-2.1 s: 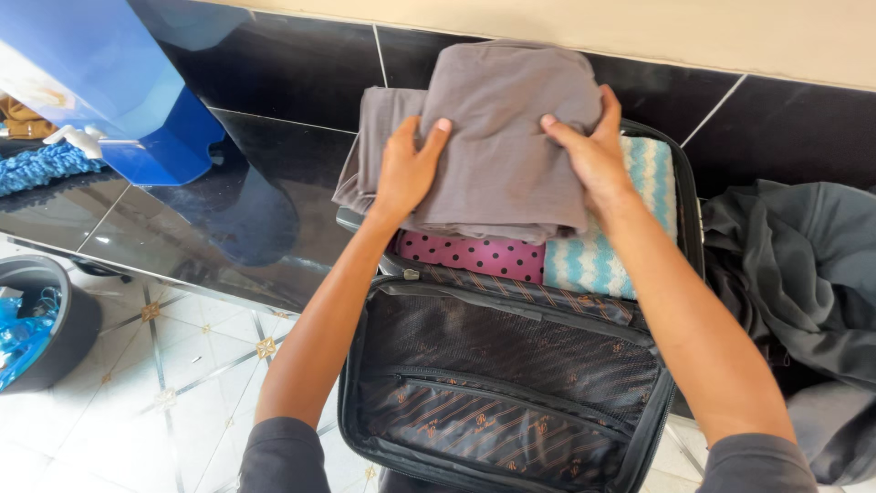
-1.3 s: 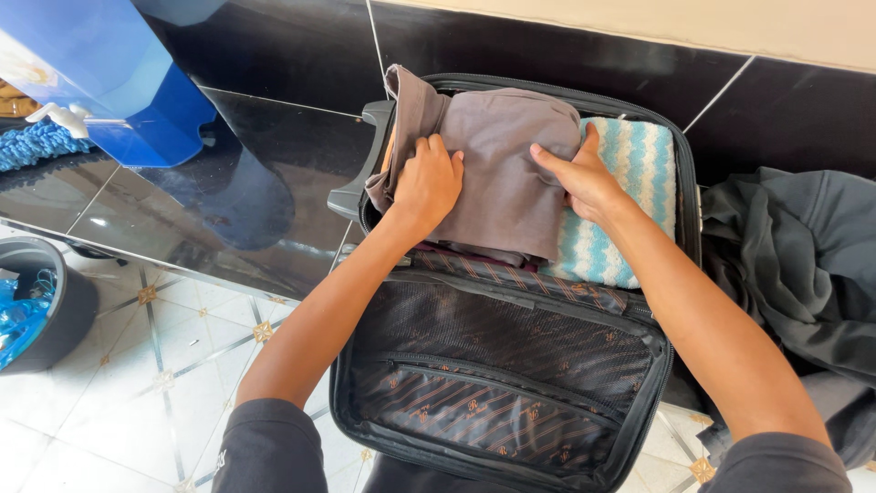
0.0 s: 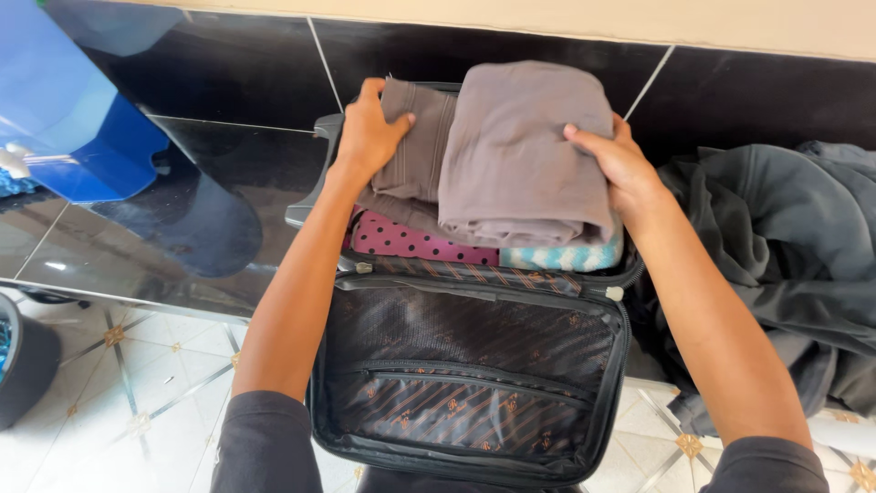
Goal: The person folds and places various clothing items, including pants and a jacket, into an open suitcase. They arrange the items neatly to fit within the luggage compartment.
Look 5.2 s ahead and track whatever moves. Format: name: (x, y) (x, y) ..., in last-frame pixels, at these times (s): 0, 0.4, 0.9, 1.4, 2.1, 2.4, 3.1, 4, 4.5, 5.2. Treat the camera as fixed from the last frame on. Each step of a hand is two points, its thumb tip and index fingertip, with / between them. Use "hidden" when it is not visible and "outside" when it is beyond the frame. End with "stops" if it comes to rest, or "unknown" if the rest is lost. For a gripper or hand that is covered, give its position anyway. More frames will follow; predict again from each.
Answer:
mauve-gray pants with leather patch: (500, 157) (496, 178) (525, 162) (601, 170) (600, 168) (586, 176) (591, 178) (586, 180) (572, 175) (530, 181)
left hand: (412, 117)/(383, 86) (469, 163)/(433, 175) (543, 88)/(557, 97) (629, 76)/(643, 68) (679, 147)/(616, 122) (670, 132)/(677, 143) (696, 123)/(720, 138) (718, 177)/(710, 130) (650, 130)/(666, 135) (547, 168)/(554, 176)
right hand: (566, 128)/(597, 109) (569, 158)/(607, 118) (592, 135)/(609, 103) (749, 157)/(747, 100) (799, 172)/(779, 130) (773, 178)/(768, 174) (783, 190)/(768, 191) (798, 181)/(764, 172) (715, 150)/(696, 134) (563, 173)/(579, 126)

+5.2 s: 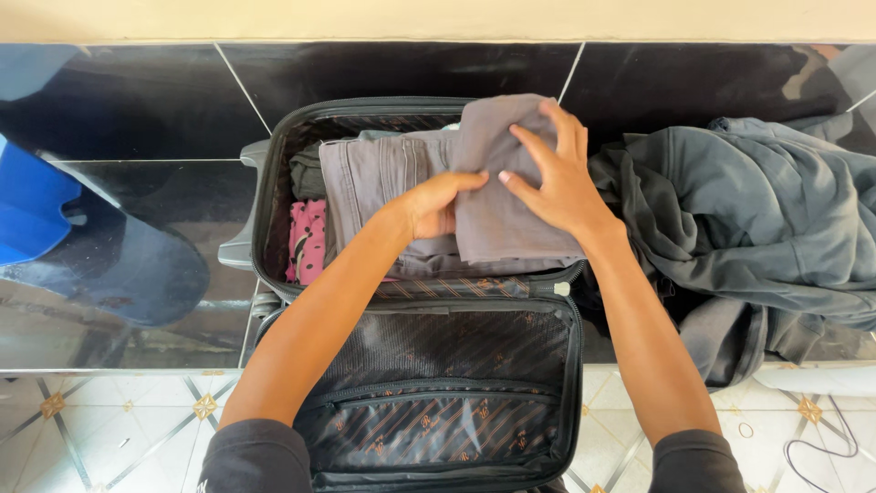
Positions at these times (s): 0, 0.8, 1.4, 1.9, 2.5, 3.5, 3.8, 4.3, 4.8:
mauve-gray pants with leather patch: (472, 189) (450, 196) (402, 185) (375, 201) (378, 215) (348, 129) (361, 198) (366, 217) (370, 229)
left hand: (487, 175)/(497, 181) (508, 190)/(480, 138) (355, 119)/(418, 164) (341, 160)/(323, 165) (381, 150)/(375, 143) (226, 104)/(295, 99) (320, 157)/(321, 149) (337, 196)/(303, 154) (332, 188)/(298, 166)
right hand: (503, 179)/(512, 131) (531, 189)/(564, 141) (441, 185)/(411, 151) (384, 201)/(371, 161) (381, 229)/(379, 171) (400, 175)/(386, 102) (390, 236)/(331, 209) (376, 271)/(350, 243) (392, 215)/(406, 172)

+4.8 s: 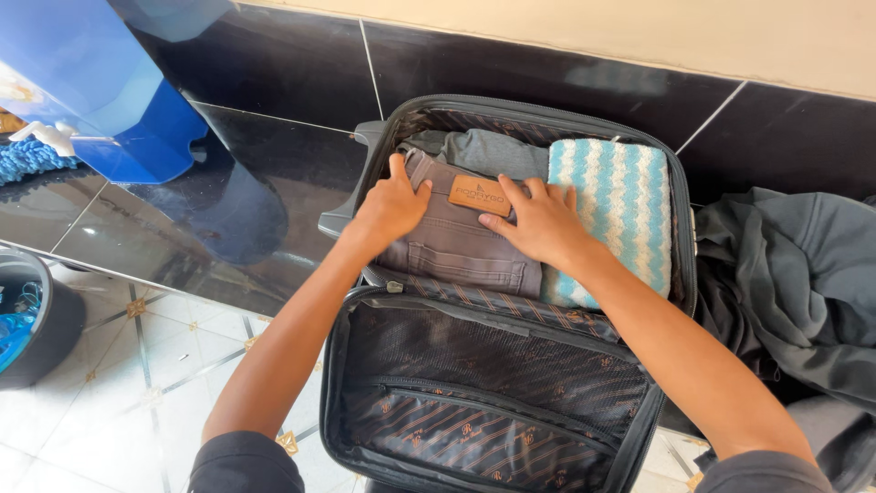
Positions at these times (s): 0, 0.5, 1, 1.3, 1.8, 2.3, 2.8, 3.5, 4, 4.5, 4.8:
left hand: (428, 182)/(399, 154) (454, 204)/(433, 175) (458, 208)/(429, 189) (443, 173)/(439, 171) (469, 174)/(460, 137) (463, 188)/(456, 176) (468, 211)/(460, 208) (454, 178)/(449, 146) (454, 153)/(444, 144) (471, 164)/(470, 129) (473, 169)/(465, 141)
right hand: (482, 220)/(503, 178) (480, 234)/(490, 190) (477, 235)/(492, 199) (482, 185)/(489, 186) (472, 177)/(475, 148) (479, 177)/(478, 147) (480, 179)/(478, 149) (473, 193)/(476, 148) (472, 187)/(470, 148) (477, 180)/(471, 150) (479, 168)/(475, 149)

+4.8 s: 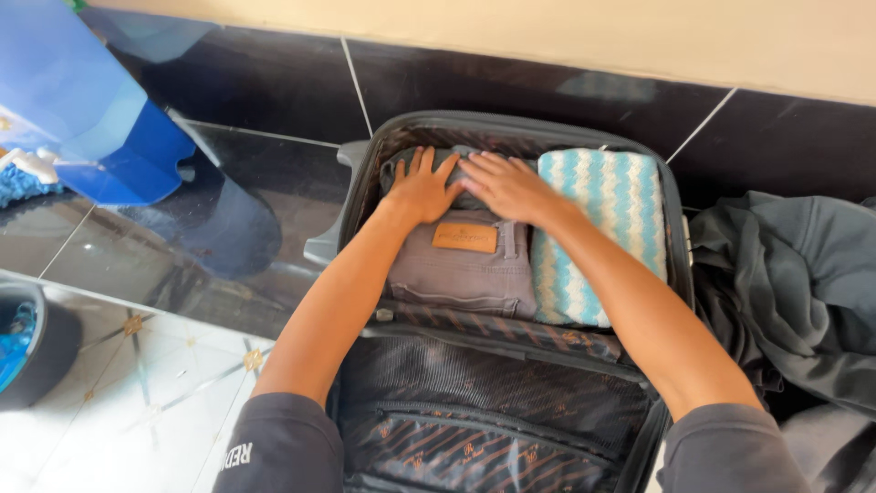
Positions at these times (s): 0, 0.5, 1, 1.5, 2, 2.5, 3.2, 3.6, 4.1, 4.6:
left hand: (463, 182)/(454, 152) (425, 229)/(418, 181) (428, 237)/(417, 188) (429, 238)/(423, 194) (416, 227)/(405, 197) (425, 230)/(411, 195) (435, 224)/(421, 178) (573, 180)/(577, 139) (574, 200)/(572, 149) (569, 293)/(580, 183)
right hand: (469, 181)/(465, 160) (447, 283)/(432, 227) (447, 289)/(439, 242) (450, 290)/(444, 241) (436, 282)/(429, 233) (443, 291)/(431, 235) (458, 246)/(458, 204) (575, 181)/(604, 148) (583, 178)/(613, 151) (588, 181)/(616, 151)

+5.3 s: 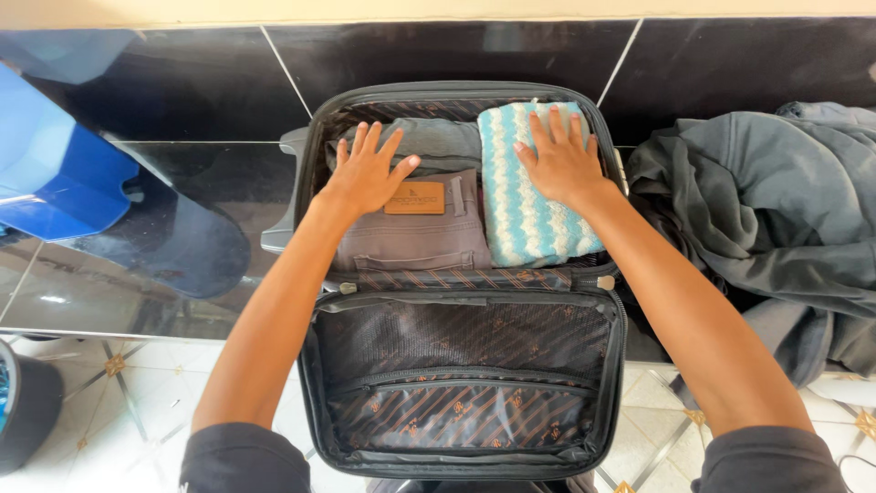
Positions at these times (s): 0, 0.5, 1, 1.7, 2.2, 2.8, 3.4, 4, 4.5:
left hand: (417, 162)/(397, 127) (387, 183)/(363, 144) (402, 202)/(381, 172) (317, 150)/(296, 167) (389, 134)/(383, 99) (413, 144)/(386, 124) (412, 162)/(396, 117) (410, 175)/(396, 129) (389, 215)/(379, 163)
right hand: (518, 146)/(532, 114) (496, 160)/(516, 123) (442, 232)/(452, 191) (450, 228)/(457, 189) (434, 171)/(433, 131) (412, 160)/(422, 121) (408, 163)/(410, 123) (410, 172)/(399, 141) (415, 238)/(396, 190)

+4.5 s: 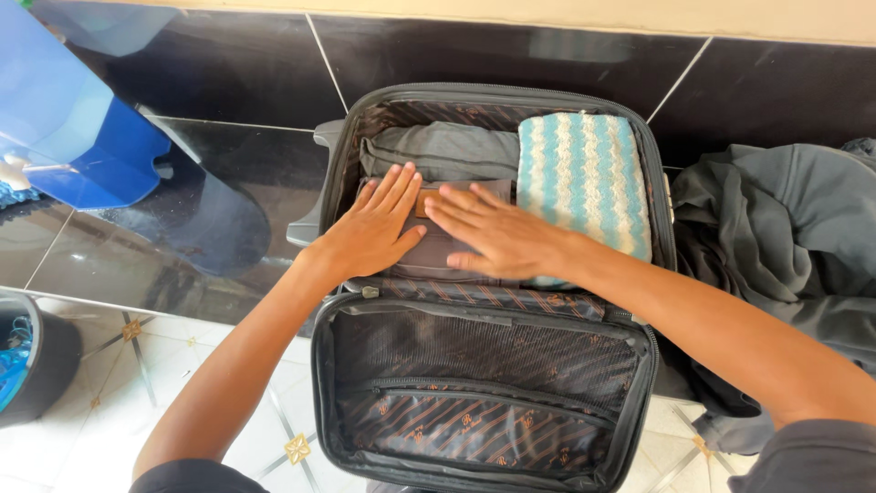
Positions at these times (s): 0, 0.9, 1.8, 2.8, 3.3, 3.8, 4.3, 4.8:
dark gray jacket: (791, 240) (791, 240) (791, 240) (791, 240) (791, 240) (791, 240) outside outside
left hand: (420, 233)/(413, 176) (419, 288)/(421, 205) (540, 177)/(539, 129) (572, 165)/(576, 125) (574, 166)/(583, 121) (579, 162)/(579, 125) (717, 227)/(729, 205) (731, 232)/(768, 164)
right hand: (447, 261)/(430, 206) (453, 294)/(424, 251) (537, 232)/(539, 194) (566, 202)/(583, 165) (560, 200)/(588, 152) (686, 172)/(692, 146) (699, 235)/(753, 219) (830, 213)/(798, 212)

